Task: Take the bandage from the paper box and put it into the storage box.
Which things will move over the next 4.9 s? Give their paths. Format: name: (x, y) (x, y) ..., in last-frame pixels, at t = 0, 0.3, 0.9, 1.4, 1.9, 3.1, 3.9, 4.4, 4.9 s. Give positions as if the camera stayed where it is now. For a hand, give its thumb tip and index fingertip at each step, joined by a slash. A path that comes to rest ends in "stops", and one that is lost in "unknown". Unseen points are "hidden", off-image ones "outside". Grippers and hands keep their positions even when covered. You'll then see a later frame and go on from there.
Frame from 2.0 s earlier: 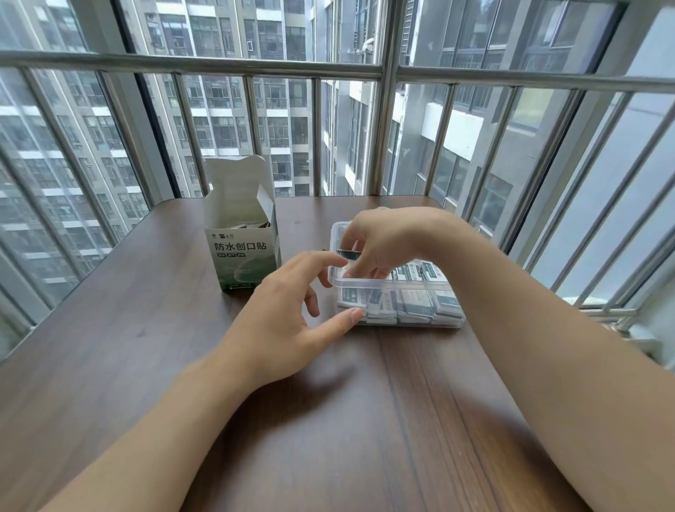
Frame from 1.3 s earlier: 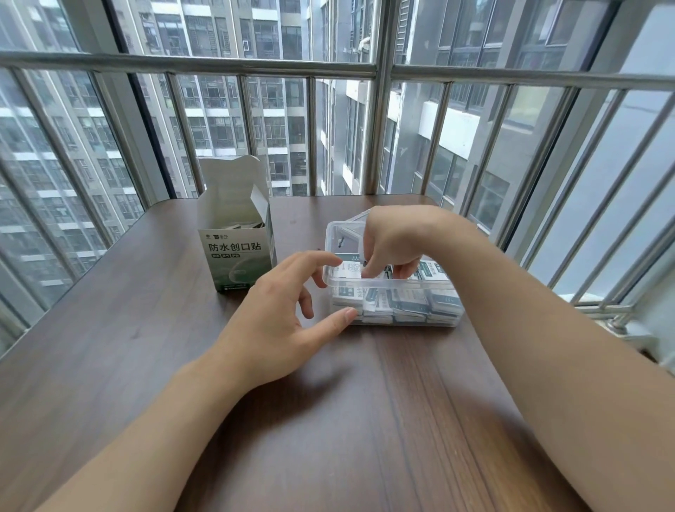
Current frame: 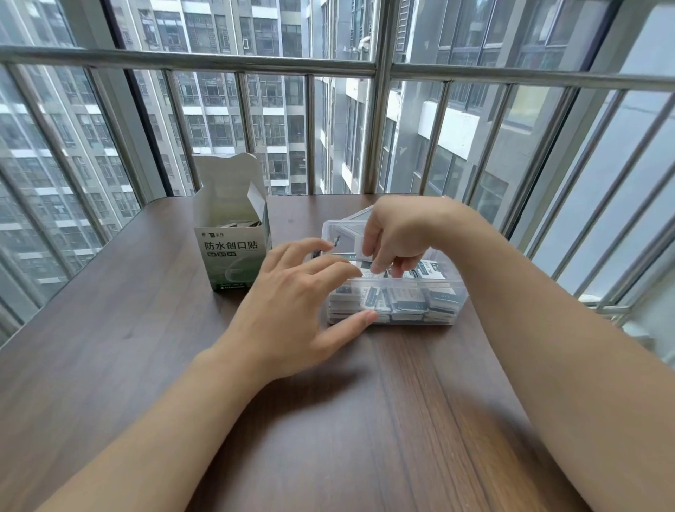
left hand: (373, 309)/(357, 277) (374, 304)/(347, 288) (386, 309)/(361, 282) (383, 309)/(357, 284) (382, 308)/(356, 284) (381, 308)/(358, 281) (381, 310)/(357, 281) (381, 309)/(360, 259) (259, 238)/(162, 191)
right hand: (375, 266)/(369, 253) (373, 262)/(364, 249) (367, 264)/(361, 254) (380, 244)/(365, 241) (378, 250)/(362, 249) (413, 271)/(396, 258) (412, 272)/(401, 253) (416, 269)/(406, 258) (305, 202)/(294, 203)

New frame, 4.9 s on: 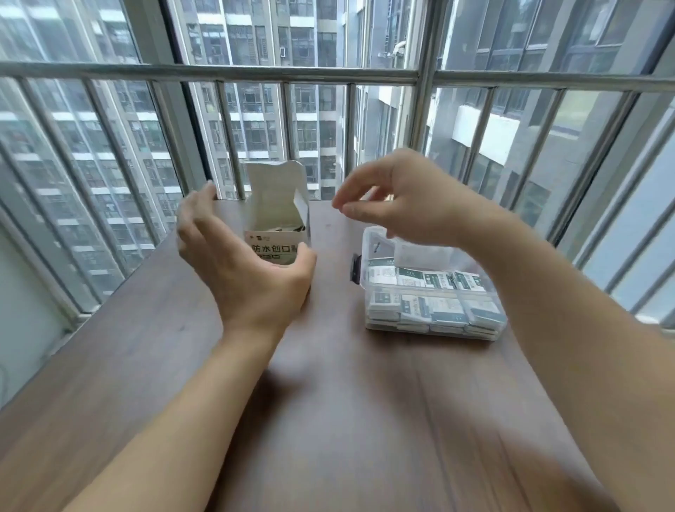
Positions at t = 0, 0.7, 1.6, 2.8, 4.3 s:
green and white paper bandage box: (277, 236) (302, 218) (300, 221) (282, 222) (282, 222)
small stack of wrapped bandages: hidden (310, 222) (314, 198) (347, 259) (324, 229)
left hand: (303, 242)/(218, 195) (308, 263)/(280, 199) (316, 259)/(273, 202) (340, 266)/(380, 254) (352, 266)/(355, 255)
right hand: (348, 209)/(338, 210) (318, 220)/(306, 202) (326, 185)/(325, 188) (363, 233)/(354, 238) (321, 237)/(321, 229)

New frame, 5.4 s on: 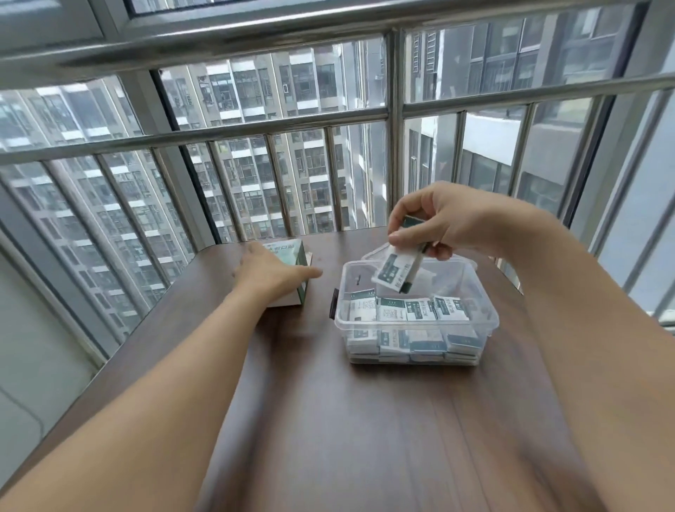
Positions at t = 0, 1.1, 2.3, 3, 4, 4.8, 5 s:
green and white paper bandage box: (287, 266) (269, 289) (259, 293) stops
small stack of wrapped bandages: (402, 257) (390, 310) (394, 311) (387, 315) (384, 320) stops
left hand: (318, 267)/(258, 252) (316, 317)/(235, 266) (424, 329)/(378, 310) (411, 341)/(357, 327) (401, 340)/(371, 318) (303, 261)/(231, 219) (308, 304)/(222, 251)
right hand: (392, 241)/(395, 242) (385, 306)/(379, 280) (387, 288)/(378, 282) (408, 310)/(382, 293) (372, 303)/(368, 288) (359, 246)/(350, 243) (330, 237)/(319, 235)

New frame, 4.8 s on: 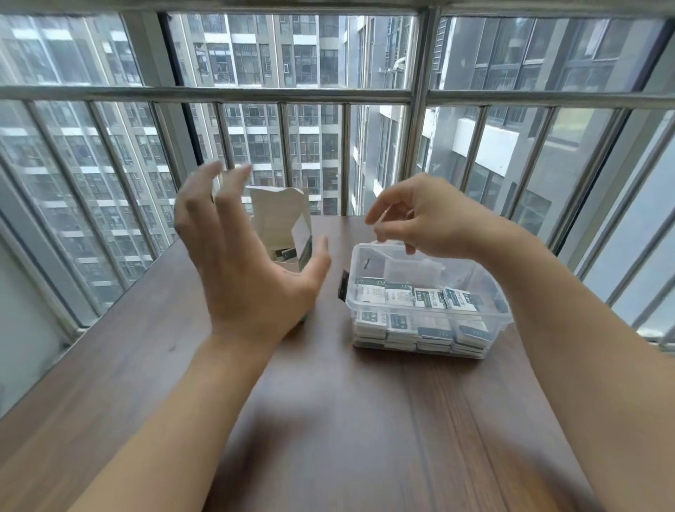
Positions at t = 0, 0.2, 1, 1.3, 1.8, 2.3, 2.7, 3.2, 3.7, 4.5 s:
green and white paper bandage box: (282, 251) (282, 251) (298, 223) (311, 225) (317, 232) (303, 233) (302, 234) (298, 236) (280, 231) (260, 247)
bunch of white and green wrapped bandages: hidden hidden hidden hidden hidden (327, 248) (320, 265) (314, 225) (307, 180) (314, 217)
left hand: (325, 235)/(250, 180) (317, 284)/(229, 218) (302, 257)/(283, 203) (306, 254)/(303, 212) (317, 267)/(303, 213) (314, 268)/(274, 206) (317, 270)/(288, 213) (314, 274)/(278, 214) (297, 263)/(249, 214) (247, 247)/(219, 205)
right hand: (378, 228)/(369, 224) (350, 214)/(340, 210) (322, 253)/(291, 257) (327, 268)/(292, 244) (340, 291)/(320, 280) (320, 258)/(287, 238) (322, 270)/(331, 280) (330, 264)/(326, 276) (329, 218)/(331, 233) (347, 223)/(337, 223)

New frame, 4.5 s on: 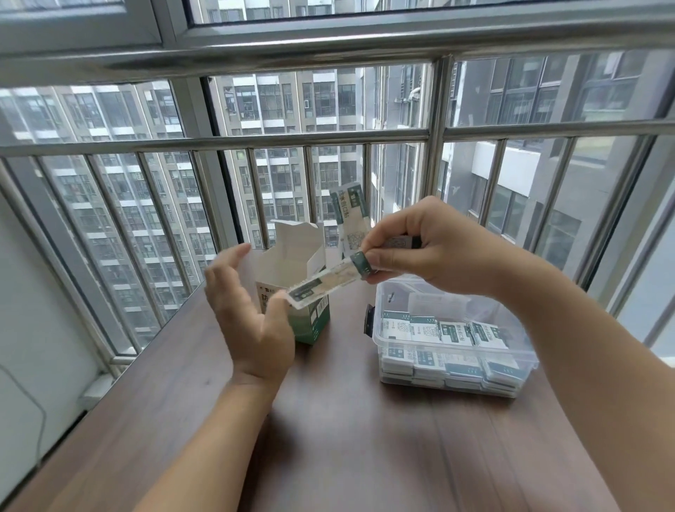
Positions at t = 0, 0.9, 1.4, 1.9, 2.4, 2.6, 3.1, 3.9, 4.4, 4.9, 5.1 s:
bunch of white and green wrapped bandages: (343, 259) (370, 272) (394, 282) (412, 292) (420, 287) (416, 311) (430, 329) (464, 317) (503, 347) (487, 359) (490, 362)
left hand: (281, 287)/(255, 248) (325, 256)/(360, 267) (331, 276)/(348, 267) (363, 268)/(409, 286) (388, 310)/(402, 297) (391, 310)/(390, 299) (398, 303)/(381, 284) (393, 301)/(373, 273) (424, 352)/(409, 333) (425, 360)/(413, 336) (425, 360)/(413, 334)
right hand: (373, 263)/(365, 264) (373, 304)/(363, 304) (401, 273)/(391, 247) (372, 301)/(353, 280) (329, 272)/(331, 258) (332, 273)/(330, 261) (362, 284)/(337, 275) (428, 261)/(423, 269) (461, 298)/(449, 317) (459, 322)/(443, 316) (454, 323)/(430, 305)

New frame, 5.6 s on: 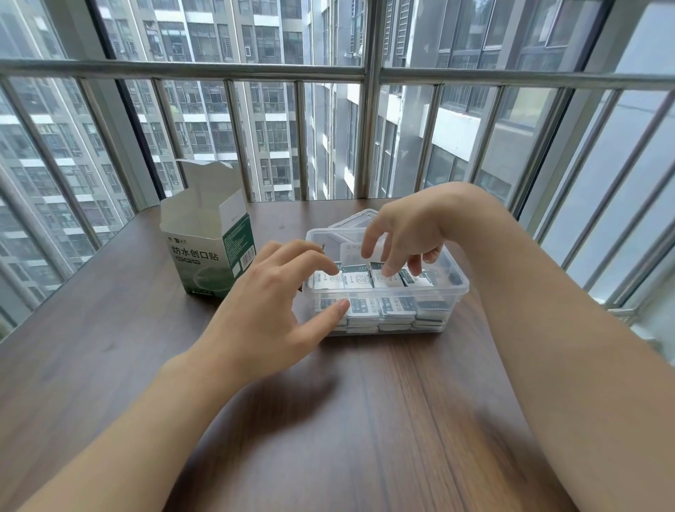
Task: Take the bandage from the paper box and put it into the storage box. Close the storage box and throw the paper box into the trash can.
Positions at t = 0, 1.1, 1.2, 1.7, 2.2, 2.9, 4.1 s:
green and white paper bandage box: (209, 238) (209, 238) (209, 238) (209, 238) (209, 238) (209, 238) (226, 234)
clear plastic lid with sticker: (360, 221) (412, 227) (435, 215) (392, 245) (381, 254) (381, 257) (358, 267)
left hand: (345, 301)/(336, 277) (319, 271)/(314, 242) (320, 271)/(312, 241) (327, 276)/(300, 219) (329, 275)/(312, 226) (313, 271)/(323, 272) (255, 243)/(171, 181)
right hand: (385, 267)/(364, 251) (466, 240)/(469, 240) (483, 225)/(483, 218) (425, 211)/(419, 221) (421, 231)/(422, 237) (424, 253)/(425, 261) (246, 221)/(247, 205)

